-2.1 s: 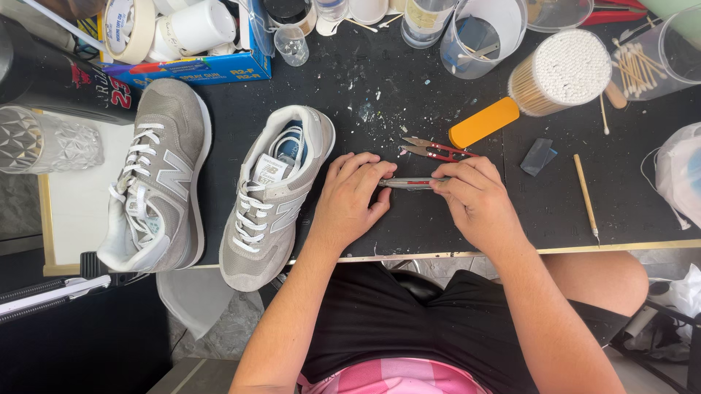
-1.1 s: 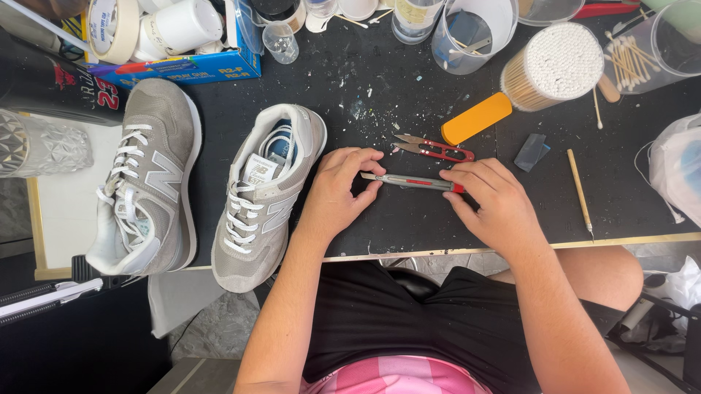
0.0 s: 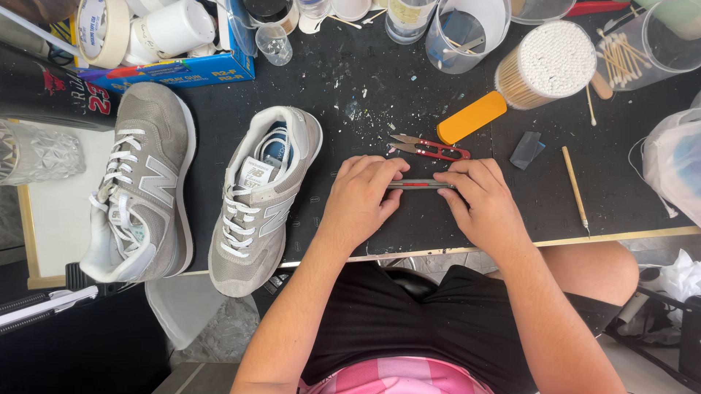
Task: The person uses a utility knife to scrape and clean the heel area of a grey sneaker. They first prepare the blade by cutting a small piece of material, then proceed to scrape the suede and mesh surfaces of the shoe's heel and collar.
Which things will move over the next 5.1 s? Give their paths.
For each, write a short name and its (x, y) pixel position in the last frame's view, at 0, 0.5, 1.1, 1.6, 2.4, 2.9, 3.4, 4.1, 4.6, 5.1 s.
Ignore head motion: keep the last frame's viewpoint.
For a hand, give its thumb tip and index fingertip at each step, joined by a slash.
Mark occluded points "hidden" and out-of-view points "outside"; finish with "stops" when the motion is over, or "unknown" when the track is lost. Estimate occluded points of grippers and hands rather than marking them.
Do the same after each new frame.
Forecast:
grey utility knife with red slider: (416, 185) (404, 174) (384, 178) (400, 182) (425, 197) stops
left hand: (398, 193)/(406, 166) (396, 198)/(396, 177) (372, 169)/(392, 162) (389, 185)/(392, 175) (366, 148)/(367, 122) (376, 144)/(375, 136) (395, 155)/(391, 147) (398, 157)/(398, 145) (396, 152)/(393, 136) (397, 149)/(393, 134)
right hand: (440, 192)/(438, 176) (432, 192)/(434, 175) (427, 199)/(421, 180) (427, 183)/(435, 162) (420, 174)/(418, 154) (418, 169)/(416, 151) (413, 171)/(412, 153) stops

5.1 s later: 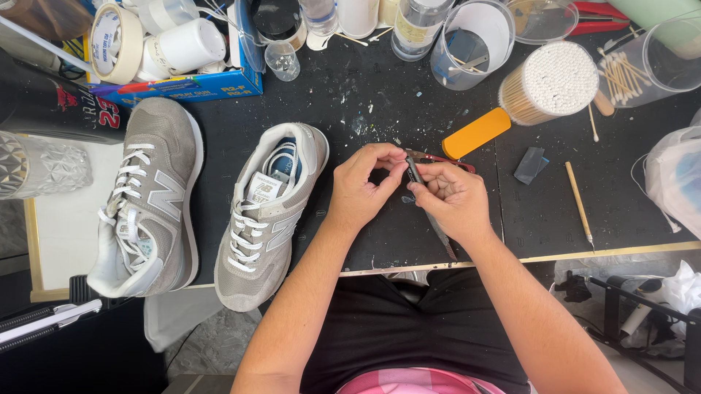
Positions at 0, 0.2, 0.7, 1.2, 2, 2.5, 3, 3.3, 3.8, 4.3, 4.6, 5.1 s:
left hand: (404, 166)/(400, 151) (404, 165)/(400, 152) (403, 165)/(402, 152) (403, 167)/(402, 155) (387, 164)/(390, 153) (399, 179)/(395, 171) (402, 171)/(409, 154) (406, 170)/(409, 158) (407, 173)/(406, 165) (404, 177)/(403, 165) (404, 167)/(398, 160) (399, 170)/(386, 156)

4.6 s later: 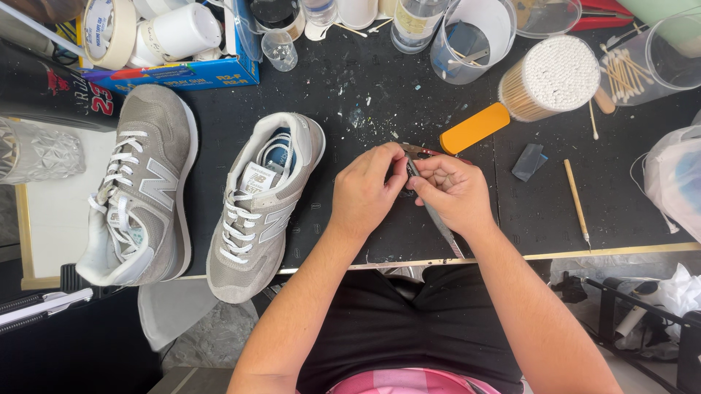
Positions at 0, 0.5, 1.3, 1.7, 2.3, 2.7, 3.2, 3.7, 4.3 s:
left hand: (404, 159)/(398, 152) (399, 163)/(386, 148) (404, 171)/(402, 165) (408, 173)/(405, 166) (396, 168)/(394, 162) (395, 166)/(381, 146) (394, 169)/(395, 144) (399, 166)/(392, 146) (403, 167)/(394, 151)

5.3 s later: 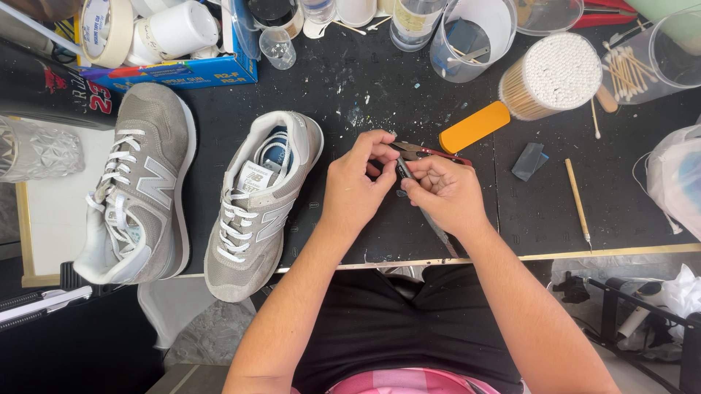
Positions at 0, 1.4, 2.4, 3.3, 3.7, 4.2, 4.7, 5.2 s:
grey utility knife with red slider: (427, 208) (428, 208) (427, 207) (427, 207) (430, 207) (419, 208) (371, 178) (349, 203)
red-handled thread snips: (430, 153) (430, 153) (430, 153) (430, 153) (430, 153) (430, 153) (426, 157) (452, 183)
left hand: (394, 162)/(389, 133) (398, 170)/(391, 168) (392, 165)/(376, 154) (393, 166)/(382, 160) (397, 164)/(389, 160) (406, 181)/(401, 164) (381, 174)/(383, 176) (397, 185)/(387, 183)
right hand: (404, 184)/(403, 170) (408, 181)/(406, 170) (406, 183)/(405, 170) (411, 182)/(407, 169) (413, 182)/(410, 169) (411, 187)/(407, 173) (438, 176)/(451, 152) (468, 202)/(475, 182)

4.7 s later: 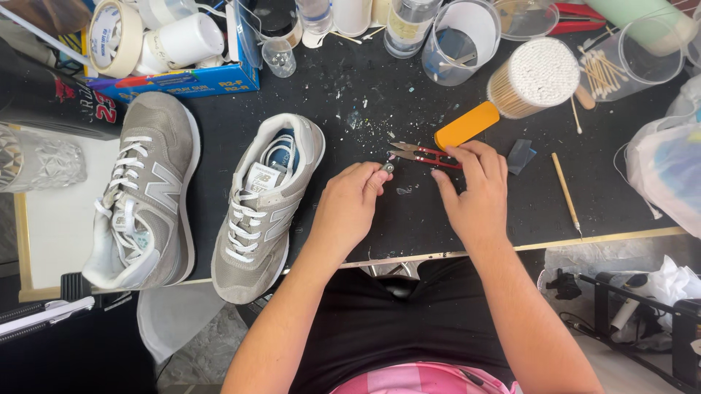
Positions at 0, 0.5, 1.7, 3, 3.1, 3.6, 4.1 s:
grey utility knife with red slider: (375, 177) (353, 202) (358, 203) (392, 184) stops
red-handled thread snips: (426, 155) (453, 179) (439, 190) (425, 191) (430, 197) (428, 189) (426, 183)
left hand: (384, 172)/(386, 175) (399, 183)/(390, 182) (397, 186)/(390, 184) (387, 195)/(390, 183) stops
right hand: (438, 174)/(450, 150) (469, 196)/(476, 176) (435, 204)/(444, 179) (429, 203)/(421, 188) (430, 203)/(424, 189) (430, 197)/(423, 180) (424, 187)/(428, 178)

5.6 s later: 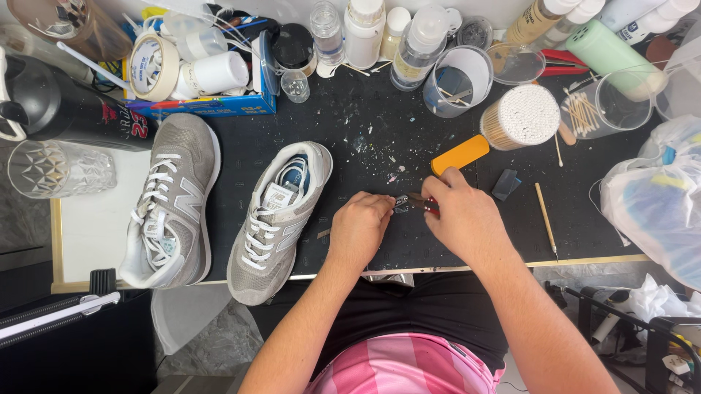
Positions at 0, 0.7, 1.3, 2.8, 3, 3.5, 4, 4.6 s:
right hand: (430, 215)/(431, 198) (417, 207)/(430, 191) (420, 211)/(427, 204) (417, 217)/(431, 206) (421, 218)/(424, 208) (421, 211)/(427, 208) stops

